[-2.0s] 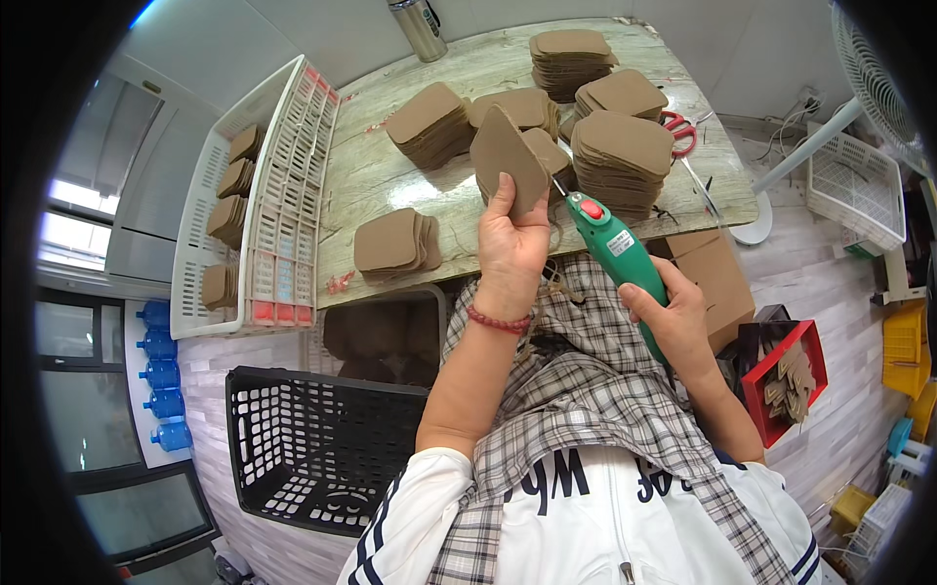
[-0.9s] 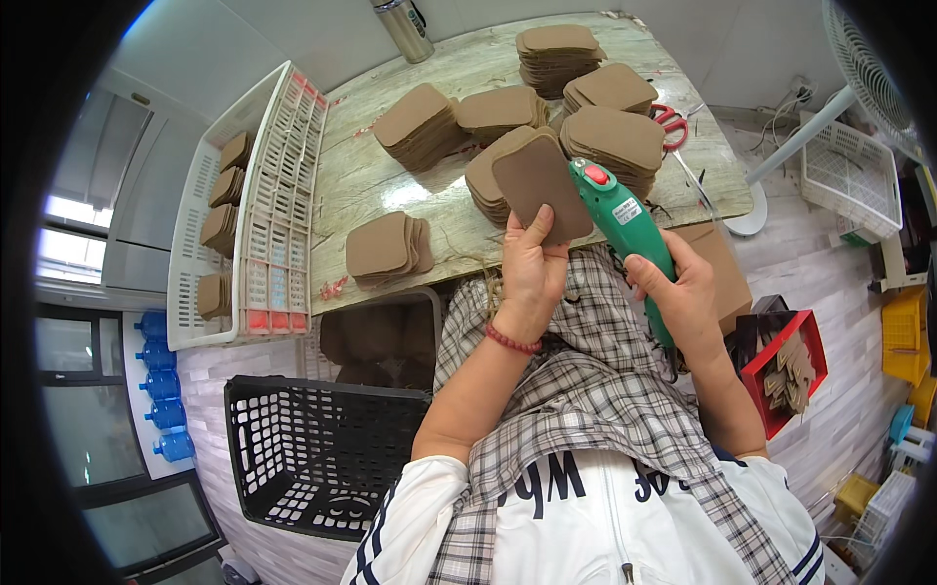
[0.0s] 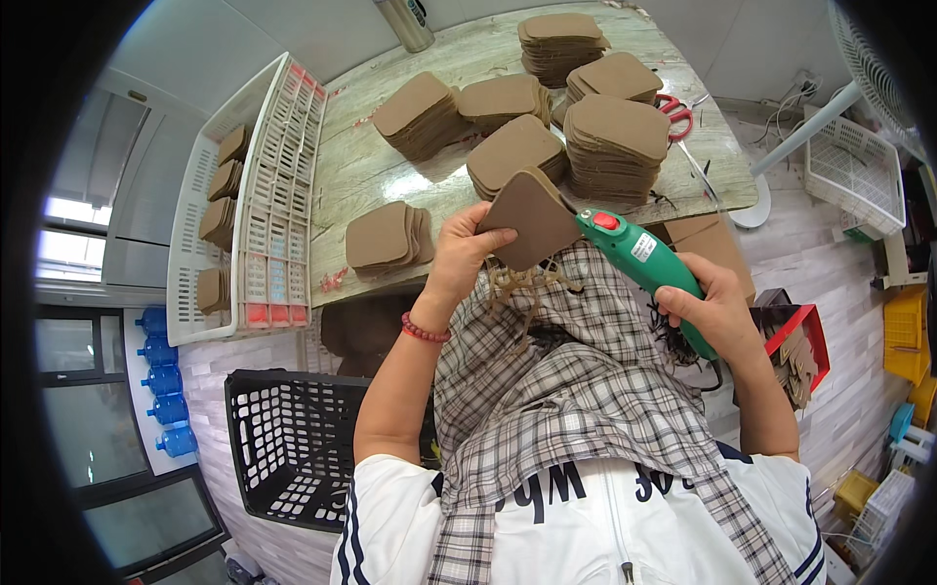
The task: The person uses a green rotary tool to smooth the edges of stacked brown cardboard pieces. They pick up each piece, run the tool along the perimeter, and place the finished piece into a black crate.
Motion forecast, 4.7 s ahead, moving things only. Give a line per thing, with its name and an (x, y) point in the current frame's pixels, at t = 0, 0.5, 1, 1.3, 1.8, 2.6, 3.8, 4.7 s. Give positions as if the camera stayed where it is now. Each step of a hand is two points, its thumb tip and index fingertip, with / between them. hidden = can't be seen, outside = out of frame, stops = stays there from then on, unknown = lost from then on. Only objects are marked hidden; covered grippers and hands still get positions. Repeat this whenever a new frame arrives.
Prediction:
green electric cutter: (649, 263) (640, 263) (621, 278) (613, 282) (589, 269) (629, 271) (612, 231) (644, 253)
brown rounded cardboard piece: (529, 219) (527, 251) (499, 267) (515, 280) (503, 290) (376, 231) stops
brown rounded cardboard piece: (514, 149) (514, 149) (514, 149) (514, 149) (514, 149) (518, 151) (496, 166) (516, 217)
left hand: (513, 233)/(517, 212) (508, 247)/(509, 223) (484, 240)/(482, 230) (505, 253)/(500, 225) (484, 259)/(476, 199) (504, 166)/(479, 140) (512, 185)/(496, 165) (506, 242)/(507, 210)
right hand: (660, 292)/(655, 272) (651, 290)/(647, 271) (634, 306)/(631, 289) (622, 310)/(622, 291) (603, 294)/(596, 278) (632, 293)/(631, 280) (613, 258)/(613, 245) (658, 278)/(650, 263)

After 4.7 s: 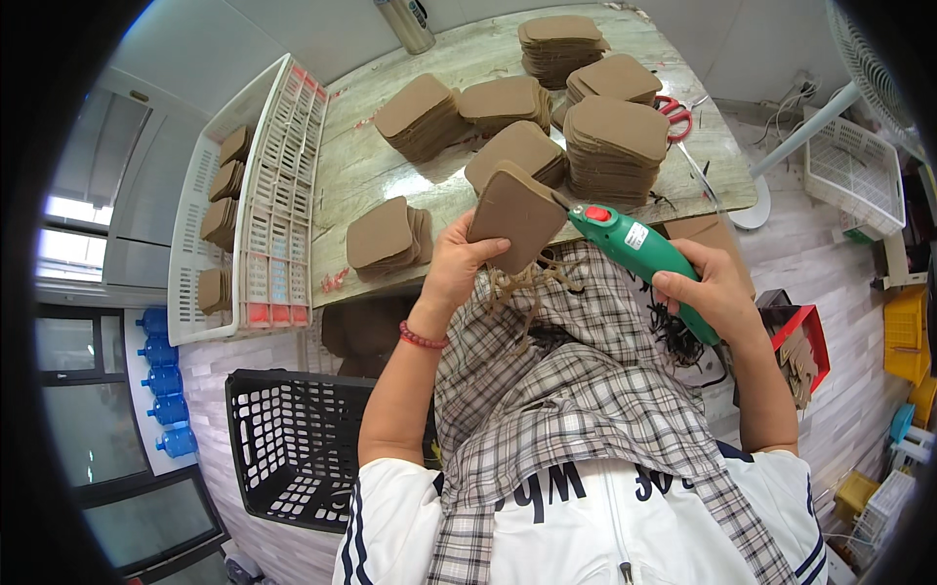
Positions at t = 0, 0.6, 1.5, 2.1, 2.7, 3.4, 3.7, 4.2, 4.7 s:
green electric cutter: (644, 253) (631, 257) (614, 285) (576, 277) (612, 278) (611, 237) (609, 234) (615, 209) (642, 229)
brown rounded cardboard piece: (517, 216) (531, 254) (496, 277) (513, 313) (377, 230) stops
brown rounded cardboard piece: (515, 151) (515, 151) (515, 151) (515, 151) (515, 151) (462, 140) (483, 146) (518, 168) (518, 201)
left hand: (507, 242)/(508, 210) (513, 268)/(519, 239) (482, 256)/(483, 243) (508, 282)/(511, 250) (486, 176)/(463, 141) (468, 161)/(459, 146) (486, 164)/(478, 149) (525, 191)/(515, 170) (510, 219)/(509, 193)
right hand: (657, 278)/(649, 263) (641, 281)/(637, 268) (624, 313)/(620, 296) (588, 306)/(581, 287) (617, 300)/(616, 286) (613, 266)/(614, 249) (610, 260)/(611, 243) (618, 239)/(619, 225) (653, 257)/(648, 242)

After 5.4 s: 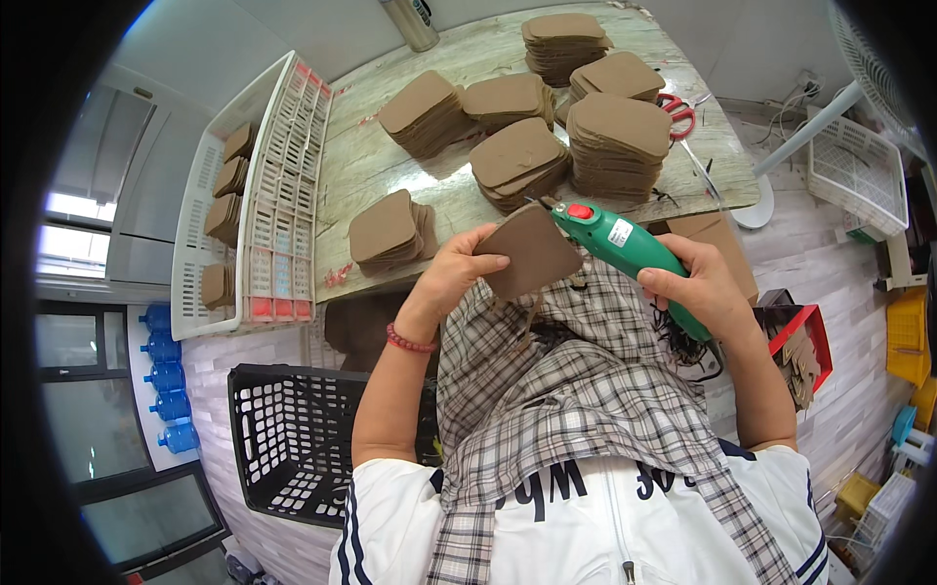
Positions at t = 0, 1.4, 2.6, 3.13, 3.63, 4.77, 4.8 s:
green electric cutter: (630, 250) (591, 271) (625, 258) (613, 227) (619, 210) (632, 242) (632, 242)
brown rounded cardboard piece: (529, 250) (510, 288) (379, 225) stops
brown rounded cardboard piece: (517, 152) (517, 152) (512, 149) (473, 138) (513, 156) (536, 234) (536, 235)
left hand: (508, 259)/(516, 236) (505, 269)/(503, 254) (499, 166)/(480, 154) (477, 154)/(471, 140) (522, 174)/(512, 154) (520, 251)/(525, 219) (520, 252)/(525, 219)
right hand: (641, 275)/(637, 261) (601, 297)/(600, 285) (631, 281)/(629, 272) (617, 255)/(616, 240) (623, 241)/(623, 227) (643, 271)/(639, 249) (643, 270)/(638, 249)

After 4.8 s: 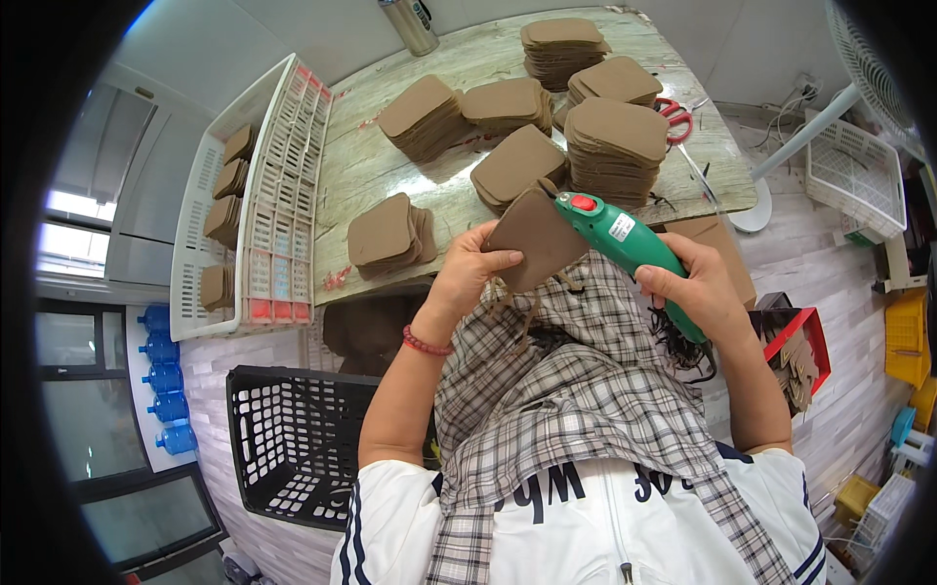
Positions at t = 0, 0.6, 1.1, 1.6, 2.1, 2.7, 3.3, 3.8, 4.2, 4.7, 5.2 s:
green electric cutter: (630, 246) (627, 265) (613, 276) (584, 275) (612, 264) (619, 260) (609, 231) (610, 218) (619, 203) (638, 251) (622, 246)
brown rounded cardboard piece: (534, 238) (486, 247) (495, 264) (511, 295) (377, 224) stops
brown rounded cardboard piece: (517, 161) (517, 161) (517, 161) (517, 161) (517, 161) (527, 150) (467, 141) (500, 156) (523, 179) (515, 213) (531, 248)
left hand: (518, 255)/(524, 223) (467, 235)/(463, 223) (479, 244)/(480, 232) (503, 278)/(508, 261) (368, 211)/(337, 184) (510, 173)/(487, 168) (477, 160)/(471, 150) (513, 178)/(498, 159) (533, 204)/(520, 182) (499, 232)/(501, 205) (513, 262)/(517, 231)
right hand: (640, 274)/(635, 253) (641, 290)/(635, 279) (626, 303)/(622, 289) (595, 301)/(593, 287) (619, 287)/(620, 282) (624, 283)/(622, 272) (609, 260)/(612, 241) (612, 247)/(613, 231) (623, 232)/(622, 222) (648, 278)/(646, 258) (633, 271)/(629, 256)

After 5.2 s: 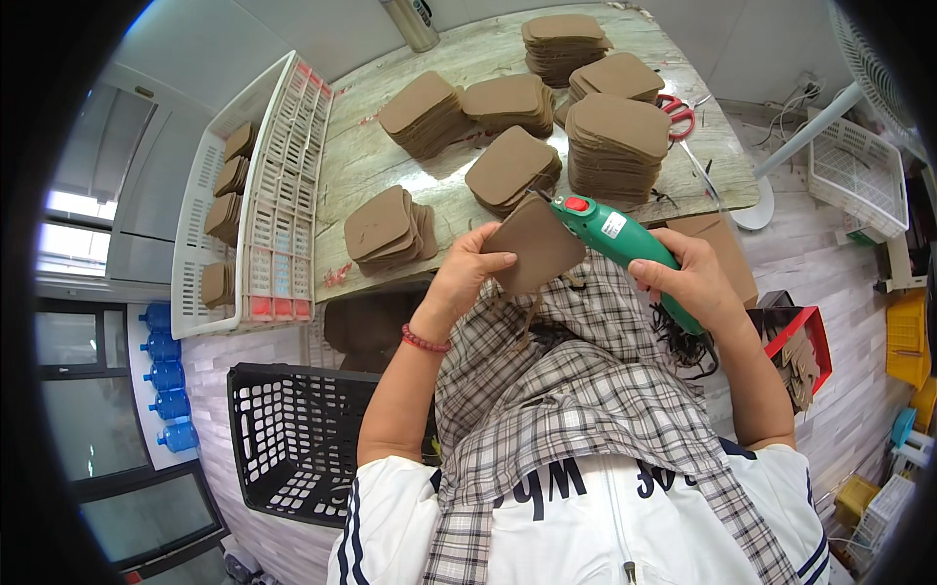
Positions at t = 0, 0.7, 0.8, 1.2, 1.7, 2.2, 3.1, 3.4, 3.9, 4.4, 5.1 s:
green electric cutter: (624, 243) (615, 267) (612, 268) (599, 270) (598, 272) (588, 267) (617, 253) (607, 229) (610, 219) (619, 195) (629, 247)
brown rounded cardboard piece: (531, 244) (497, 255) (502, 261) (514, 280) (459, 264) (401, 229) (375, 220) stops
brown rounded cardboard piece: (511, 164) (511, 164) (511, 164) (511, 164) (511, 164) (511, 164) (495, 154) (459, 139) (489, 144) (526, 176) (525, 228)
left hand: (514, 258)/(518, 228) (478, 233)/(480, 224) (486, 237)/(487, 227) (501, 257)/(503, 245) (443, 241)/(442, 234) (376, 213)/(377, 201) (489, 171)/(468, 173) (465, 156)/(459, 142) (495, 162)/(487, 148) (536, 196)/(524, 175) (514, 240)/(517, 214)
right hand: (635, 268)/(630, 252) (627, 291)/(623, 280) (623, 291)/(620, 280) (608, 294)/(607, 284) (608, 297)/(606, 280) (596, 292)/(595, 278) (619, 277)/(619, 264) (608, 258)/(610, 240) (609, 249)/(613, 231) (624, 225)/(624, 217) (638, 276)/(638, 252)

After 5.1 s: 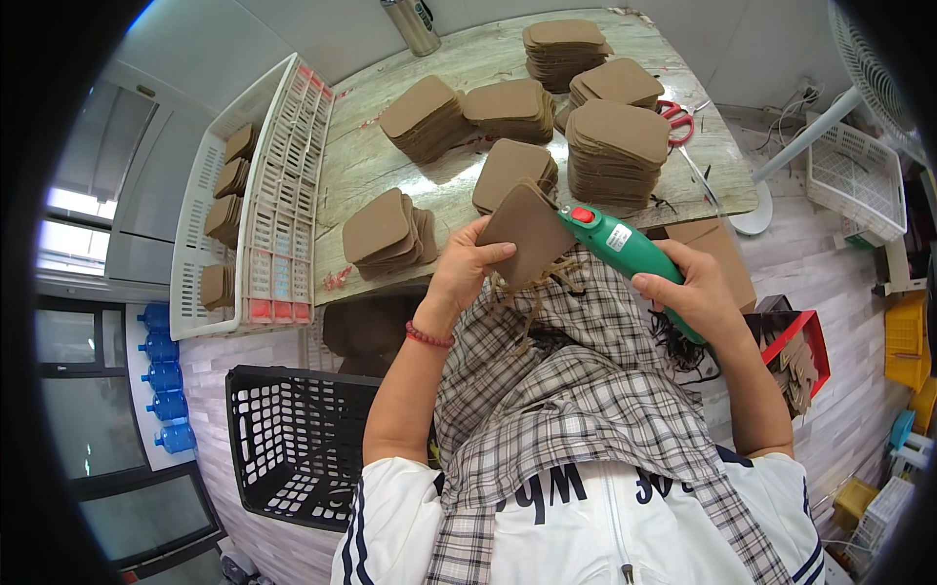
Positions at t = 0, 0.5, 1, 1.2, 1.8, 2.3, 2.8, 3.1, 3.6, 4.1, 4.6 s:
green electric cutter: (628, 253) (625, 259) (610, 277) (605, 281) (569, 263) (614, 265) (617, 257) (609, 236) (608, 229) (620, 202) (637, 253)
brown rounded cardboard piece: (526, 234) (497, 246) (489, 264) (499, 274) (505, 293) (370, 227) stops
brown rounded cardboard piece: (512, 167) (512, 167) (512, 167) (512, 167) (512, 167) (512, 167) (510, 158) (460, 144) (486, 147) (524, 175) (518, 213)
left hand: (513, 246)/(517, 219) (483, 241)/(474, 228) (476, 243)/(475, 233) (488, 253)/(489, 244) (493, 260)/(495, 241) (455, 189)/(421, 156) (496, 183)/(481, 181) (472, 163)/(463, 150) (495, 167)/(485, 156) (530, 197)/(517, 175) (499, 230)/(500, 203)
right hand: (637, 282)/(638, 258) (635, 284)/(633, 275) (623, 303)/(620, 290) (617, 307)/(614, 291) (584, 289)/(581, 280) (621, 286)/(620, 283) (621, 281)/(620, 272) (611, 264)/(612, 248) (607, 260)/(611, 240) (622, 234)/(622, 227) (648, 280)/(645, 263)

